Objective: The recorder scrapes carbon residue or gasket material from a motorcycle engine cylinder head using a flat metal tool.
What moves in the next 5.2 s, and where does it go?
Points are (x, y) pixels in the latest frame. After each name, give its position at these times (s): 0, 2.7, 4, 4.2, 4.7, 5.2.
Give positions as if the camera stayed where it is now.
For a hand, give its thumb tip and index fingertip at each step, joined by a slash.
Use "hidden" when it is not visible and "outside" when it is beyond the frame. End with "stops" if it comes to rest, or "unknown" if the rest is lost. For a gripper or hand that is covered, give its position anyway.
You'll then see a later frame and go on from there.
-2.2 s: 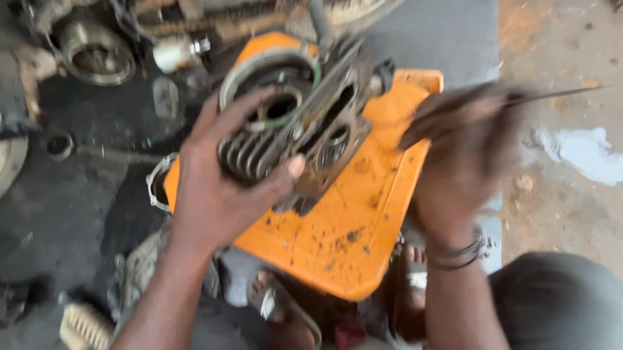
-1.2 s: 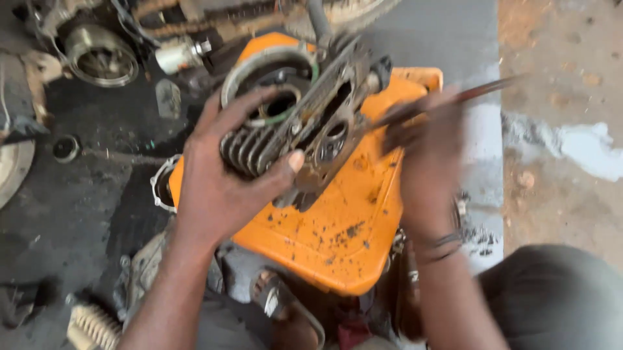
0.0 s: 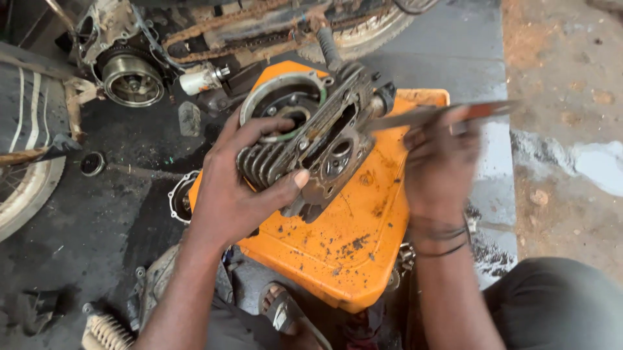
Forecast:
finned metal cylinder head: (311, 138) (312, 147) (293, 149) stops
flat metal scraper blade: (440, 116) (382, 141) (384, 162) (392, 162) (414, 155) (406, 160)
left hand: (303, 176)/(288, 125) (305, 210)/(298, 148) (273, 175)/(260, 140) stops
right hand: (458, 111)/(444, 116) (371, 184)/(389, 151) (407, 149)/(409, 146) (413, 153)/(412, 147) (422, 145)/(420, 141) (428, 148)/(422, 145)

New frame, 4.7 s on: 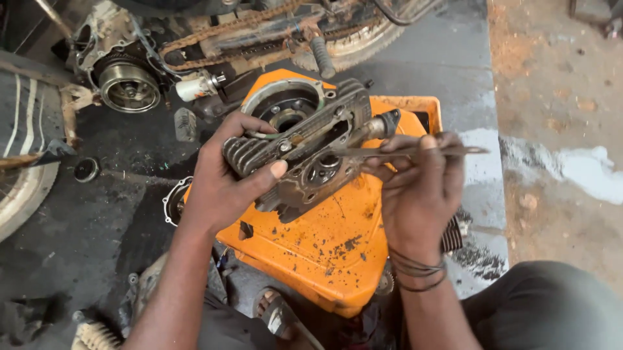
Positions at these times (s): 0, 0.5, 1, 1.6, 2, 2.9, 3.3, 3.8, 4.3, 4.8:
finned metal cylinder head: (302, 144) (298, 143) (297, 143) (299, 143) (298, 142) (291, 148) (284, 151) stops
flat metal scraper blade: (409, 152) (402, 155) (382, 163) (396, 164) (392, 165) (359, 161) (362, 211) (307, 221) (308, 218) (352, 241)
left hand: (283, 167)/(270, 137) (281, 167)/(268, 138) (279, 168)/(268, 137) (282, 167)/(267, 136) (282, 166)/(268, 135) (278, 175)/(266, 139) (267, 175)/(258, 144) stops
right hand: (416, 142)/(414, 138) (421, 144)/(416, 141) (401, 147)/(397, 148) (409, 154)/(414, 155) (374, 165)/(374, 142) (358, 178)/(348, 148) (334, 203)/(319, 168) (304, 231)/(304, 193) (305, 231)/(307, 191) (311, 239)/(316, 195)

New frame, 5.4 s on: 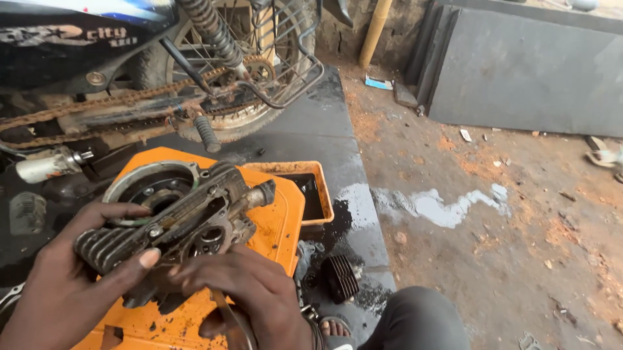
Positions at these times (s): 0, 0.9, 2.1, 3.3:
flat metal scraper blade: (226, 311) (294, 215) (262, 227) (309, 208)
left hand: (152, 258)/(143, 221) (170, 253)/(155, 216) (153, 251)/(144, 215) (171, 253)/(155, 216)
right hand: (200, 311)/(192, 281) (306, 208)/(293, 211) (269, 215)/(261, 216) (322, 203)/(296, 204)

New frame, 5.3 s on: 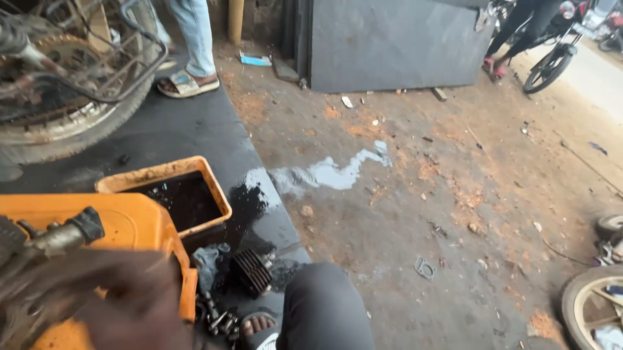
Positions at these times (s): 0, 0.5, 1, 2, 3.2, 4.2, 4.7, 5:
flat metal scraper blade: hidden (158, 240) (184, 222) (145, 251) (123, 267) (105, 280) (107, 276) (105, 274)
right hand: (74, 292)/(51, 283) (139, 242)/(123, 249) (163, 231)/(153, 235) (106, 269)/(92, 263) (132, 258)/(118, 258) (111, 271)/(94, 273) stops

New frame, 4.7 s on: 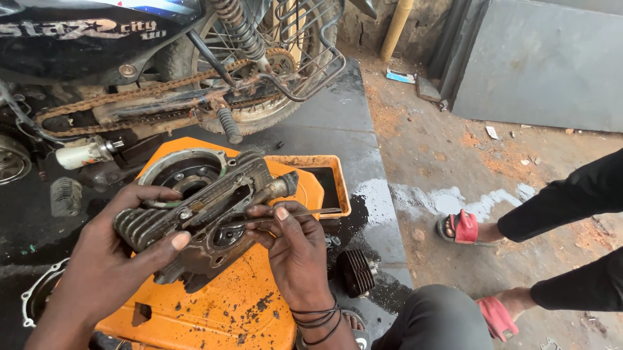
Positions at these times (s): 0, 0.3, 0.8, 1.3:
finned metal cylinder head: (201, 212) (202, 210) (202, 209) (216, 207)
flat metal scraper blade: (280, 217) (280, 215) (282, 214) (295, 211)
left hand: (186, 238)/(177, 205) (185, 238)/(175, 205) (186, 236)/(177, 203) (205, 234)/(190, 196)
right hand: (284, 212)/(275, 210) (283, 211)/(274, 210) (285, 210)/(276, 208) (308, 207)/(295, 207)

